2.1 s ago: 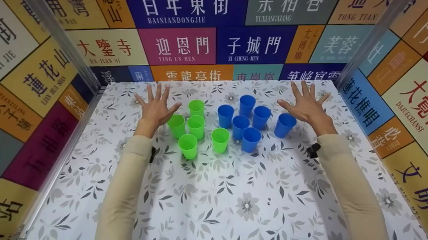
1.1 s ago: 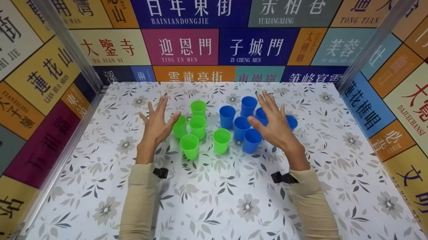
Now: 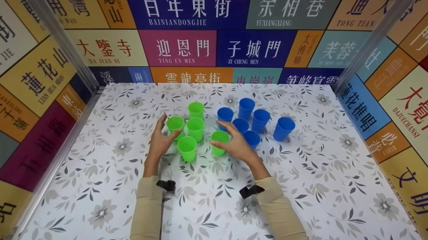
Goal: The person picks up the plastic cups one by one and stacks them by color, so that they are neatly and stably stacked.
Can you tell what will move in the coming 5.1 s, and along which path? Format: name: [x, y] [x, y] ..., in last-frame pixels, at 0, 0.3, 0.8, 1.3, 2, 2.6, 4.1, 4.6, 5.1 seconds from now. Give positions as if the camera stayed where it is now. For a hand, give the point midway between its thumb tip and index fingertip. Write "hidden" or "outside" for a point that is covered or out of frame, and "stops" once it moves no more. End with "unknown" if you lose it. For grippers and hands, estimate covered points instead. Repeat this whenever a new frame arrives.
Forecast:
green plastic cup: [219, 142] [219, 142] [218, 142] [217, 142] [218, 135] [208, 116] [176, 108] [175, 117] [174, 122]
right hand: [218, 128] [215, 131] [217, 133] [216, 135] [216, 128] [209, 109] [177, 102] [177, 106] [183, 109]

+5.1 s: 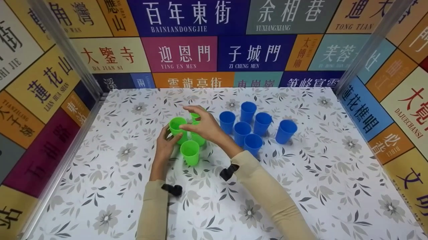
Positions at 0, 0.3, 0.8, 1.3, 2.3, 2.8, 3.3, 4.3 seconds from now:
green plastic cup: [191, 152] [191, 152] [191, 152] [191, 152] [191, 147] [188, 132] [181, 117] [175, 118]
right hand: [185, 113] [189, 126] [194, 141] [195, 147] [194, 140] [189, 125] [180, 111] [175, 110]

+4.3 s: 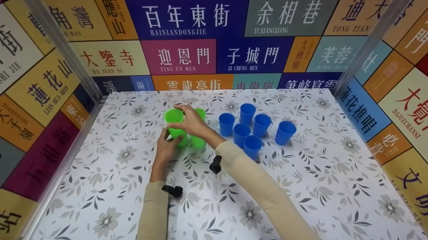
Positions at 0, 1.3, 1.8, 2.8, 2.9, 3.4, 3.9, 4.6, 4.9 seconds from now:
green plastic cup: [198, 141] [198, 135] [198, 134] [197, 119] [195, 116] [184, 107] [177, 109] [177, 118] [176, 123]
right hand: [175, 112] [203, 125] [202, 126] [200, 112] [199, 109] [187, 100] [181, 102] [181, 112] [186, 113]

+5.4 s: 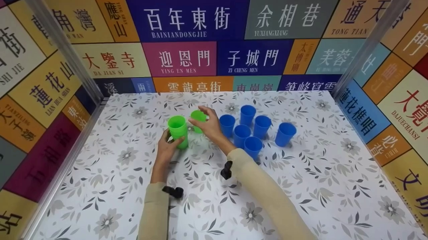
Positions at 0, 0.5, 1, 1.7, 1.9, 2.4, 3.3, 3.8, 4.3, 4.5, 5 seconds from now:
green plastic cup: [198, 120] [198, 120] [198, 120] [197, 110] [195, 103] [179, 102] [177, 118] [177, 123] stops
right hand: [199, 110] [203, 111] [203, 113] [202, 102] [199, 96] [183, 93] [180, 111] [186, 114] [204, 115] [214, 117] [260, 113]

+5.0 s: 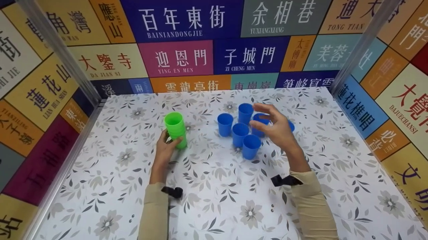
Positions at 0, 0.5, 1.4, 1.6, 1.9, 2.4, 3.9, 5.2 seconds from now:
blue plastic cup: [225, 124] [225, 124] [225, 124] [225, 124] [225, 124] [225, 124] [225, 123] [256, 101]
left hand: [181, 129] [181, 128] [175, 125] [171, 121] [164, 116] [190, 115] [229, 116] [260, 94]
right hand: [257, 111] [294, 106] [291, 119] stops

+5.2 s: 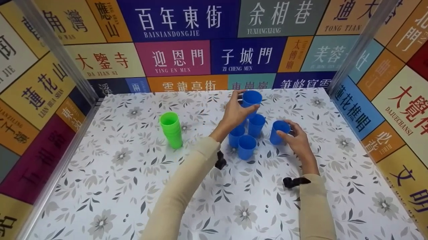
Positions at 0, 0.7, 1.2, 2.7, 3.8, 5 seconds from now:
blue plastic cup: [251, 102] [284, 108] [287, 115] [282, 127] stops
left hand: [255, 94] [288, 102] [292, 108] [261, 103] [238, 124] [241, 122]

